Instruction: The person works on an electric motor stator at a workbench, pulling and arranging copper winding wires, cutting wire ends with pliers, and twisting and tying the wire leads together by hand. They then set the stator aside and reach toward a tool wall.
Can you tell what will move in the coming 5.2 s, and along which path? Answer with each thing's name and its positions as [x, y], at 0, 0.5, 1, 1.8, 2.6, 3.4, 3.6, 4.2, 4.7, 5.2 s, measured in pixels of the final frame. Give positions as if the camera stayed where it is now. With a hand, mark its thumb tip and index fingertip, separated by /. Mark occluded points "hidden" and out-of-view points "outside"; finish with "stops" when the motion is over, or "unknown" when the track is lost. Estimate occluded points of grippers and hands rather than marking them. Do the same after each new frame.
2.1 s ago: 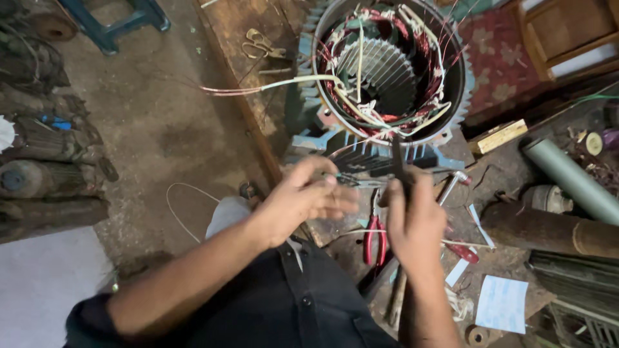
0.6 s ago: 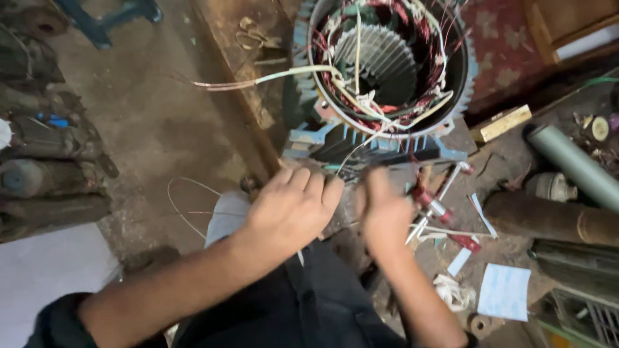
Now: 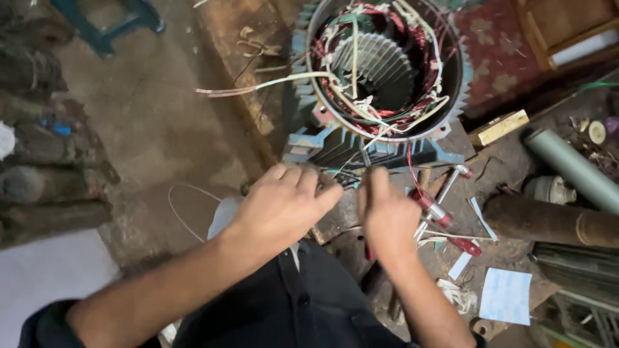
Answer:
flat steel scraping blade: [367, 161] [374, 166] [341, 182] [354, 171] [368, 191] [380, 181] [349, 179] [373, 160] [333, 175] [335, 185]
copper lead with thin white sleeve: [352, 157] [351, 156] [353, 158] [355, 154] [378, 138] [366, 144] [363, 149] [357, 154] [366, 148] [357, 155]
left hand: [315, 198]/[322, 187] [332, 207]/[334, 198] [315, 203]/[318, 197] [313, 202]/[325, 185] [342, 150]/[351, 138] [338, 165]/[336, 173] [315, 198]/[317, 189] [308, 209]/[318, 190] [312, 207]/[331, 193] [309, 197]/[314, 187]
right hand: [357, 189]/[366, 182] [368, 187]/[374, 183] [349, 194]/[358, 187] [348, 186]/[361, 181] [352, 190]/[366, 167] [363, 201]/[374, 199] [358, 193]/[363, 184] [357, 186]/[364, 181] [360, 194]/[364, 182] [345, 201]/[351, 190]

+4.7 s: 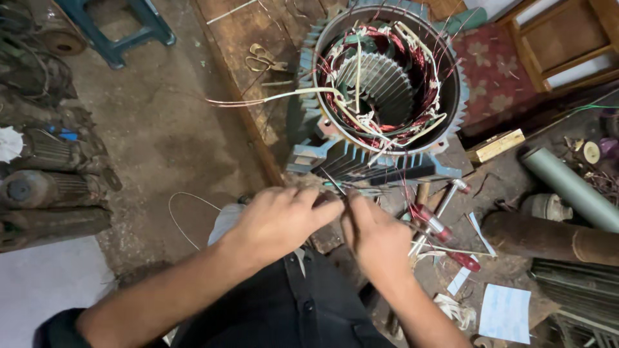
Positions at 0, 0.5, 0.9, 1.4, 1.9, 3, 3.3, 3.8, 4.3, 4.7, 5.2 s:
flat steel scraping blade: [336, 186] [337, 196] [356, 195] [340, 191] hidden [388, 164] [371, 174] [353, 181] [351, 188] [333, 193] [349, 187]
copper lead with thin white sleeve: [368, 160] [359, 167] [367, 161] [355, 162] [366, 157] [348, 157] [368, 160] [369, 158] [360, 163] [365, 162] [357, 163]
left hand: [314, 215]/[333, 203] [312, 206]/[316, 197] [321, 203]/[337, 195] [317, 209]/[314, 190] [319, 203]/[322, 212] [312, 208]/[326, 194] [304, 213]/[315, 204] [320, 208]/[324, 204] [312, 207]/[319, 194] [320, 206]/[314, 205] [311, 208]/[321, 194]
right hand: [361, 205]/[365, 192] [346, 212]/[352, 201] [361, 200]/[369, 190] [342, 201]/[347, 194] [346, 202]/[354, 197] [375, 196]/[384, 191] [355, 200]/[364, 195] [355, 202]/[359, 193] [353, 209]/[363, 201] [339, 213]/[346, 207] [352, 205]/[363, 199]

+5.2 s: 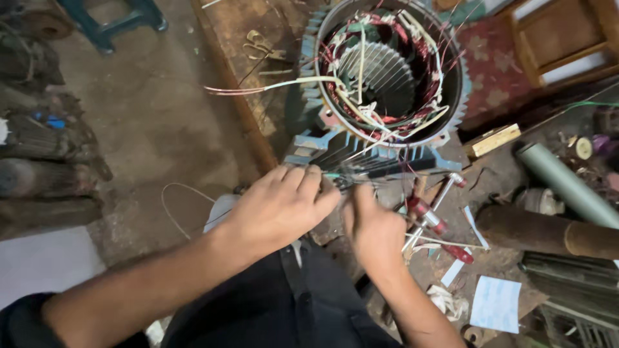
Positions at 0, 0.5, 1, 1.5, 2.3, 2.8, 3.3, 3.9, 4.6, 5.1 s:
flat steel scraping blade: [349, 179] [390, 166] [337, 179] [421, 154] [379, 189] [356, 208] [325, 217] [320, 188] [376, 157] [370, 160]
copper lead with thin white sleeve: [359, 155] [355, 152] [358, 158] [348, 141] [362, 154] [388, 142] [375, 147] [364, 154] [348, 155] [355, 161]
left hand: [312, 200]/[322, 186] [326, 190]/[331, 187] [313, 207]/[320, 196] [326, 192]/[330, 183] [306, 201]/[322, 176] [370, 141]/[370, 135] [368, 164]/[374, 169] [301, 200]/[308, 195] [322, 192]/[330, 183] [304, 208]/[322, 189]
right hand: [352, 198]/[362, 191] [381, 191]/[385, 193] [343, 203]/[353, 198] [406, 180]/[410, 185] [354, 199]/[358, 193] [347, 213]/[349, 211] [330, 229]/[338, 216] [337, 198]/[340, 198] [372, 192]/[377, 185] [364, 198]/[366, 188]

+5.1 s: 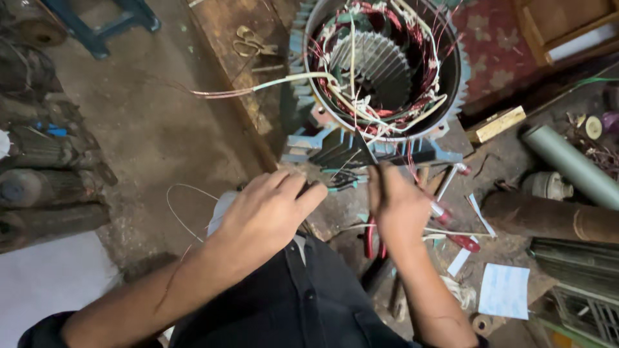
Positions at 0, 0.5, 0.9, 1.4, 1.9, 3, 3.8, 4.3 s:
flat steel scraping blade: [368, 155] [346, 191] [367, 155] [328, 179] [336, 183] [355, 180] [366, 156] [342, 184]
copper lead with thin white sleeve: [351, 159] [364, 148] [367, 145] [361, 150] [350, 155] [350, 155] [349, 158] [358, 155]
left hand: [301, 209]/[319, 189] [315, 196]/[320, 189] [299, 200]/[317, 182] [315, 190]/[312, 185] [301, 201]/[315, 185] [309, 207]/[316, 196] [303, 208]/[312, 194] [323, 202]/[324, 200]
right hand: [363, 194]/[365, 184] [347, 201]/[351, 191] [363, 190]/[369, 178] [343, 205]/[347, 192] [349, 200]/[355, 179] [347, 195]/[355, 182] [350, 187]/[358, 182] [347, 199]/[352, 192]

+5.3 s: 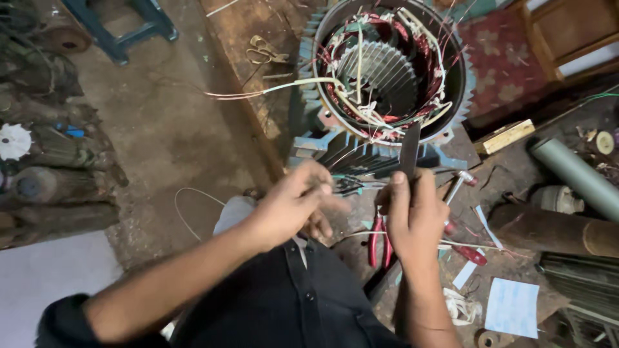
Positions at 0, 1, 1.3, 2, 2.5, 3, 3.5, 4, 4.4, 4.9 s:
flat steel scraping blade: [409, 155] [407, 195] [395, 192] hidden hidden hidden [381, 172] [357, 159] [325, 191] [328, 192]
copper lead with thin white sleeve: [349, 153] [386, 140] [371, 156] [363, 157] [356, 157] [353, 156] [352, 155] [343, 162] [344, 163] [354, 162]
left hand: [316, 199]/[324, 190] [368, 155]/[372, 131] [359, 173]/[352, 164] [331, 197]/[317, 198] [311, 204]/[311, 204] [302, 186]/[310, 201] [327, 177]/[328, 163] [313, 175]/[325, 179] [310, 177]/[320, 182] [308, 207]/[314, 198]
right hand: [389, 183]/[391, 188] [397, 212]/[391, 220] [389, 211]/[386, 214] [350, 186]/[362, 194] [341, 185]/[351, 187] [333, 183]/[345, 185] [367, 186]/[368, 192] [342, 187]/[350, 187] [333, 189]/[340, 190] [348, 207]/[358, 203]

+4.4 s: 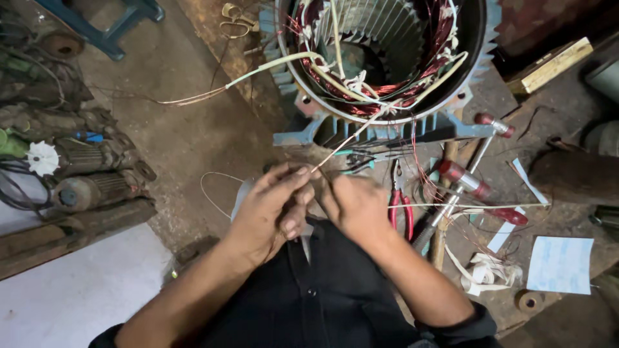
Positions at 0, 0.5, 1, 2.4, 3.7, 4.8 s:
flat steel scraping blade: [324, 181] [325, 184] [353, 221] hidden hidden hidden
blue finned motor stator with copper windings: [379, 33] [379, 33] [379, 33] [377, 42] [371, 47] [376, 23]
copper lead with thin white sleeve: [340, 147] [348, 149] [364, 143] [364, 143] [364, 143] [368, 150]
copper lead with thick cream sleeve: [227, 86] [227, 86] [227, 86] hidden [298, 63] [377, 97]
left hand: [300, 174]/[314, 176] [298, 213]/[303, 203] [258, 239]/[258, 202] [293, 70]/[313, 44] [308, 110]/[322, 94] [346, 71]/[376, 70]
right hand: [333, 176]/[341, 177] [350, 198]/[361, 192] [362, 241]/[370, 246] [344, 181]/[350, 192] [340, 178]/[352, 183] [353, 174]/[332, 164]

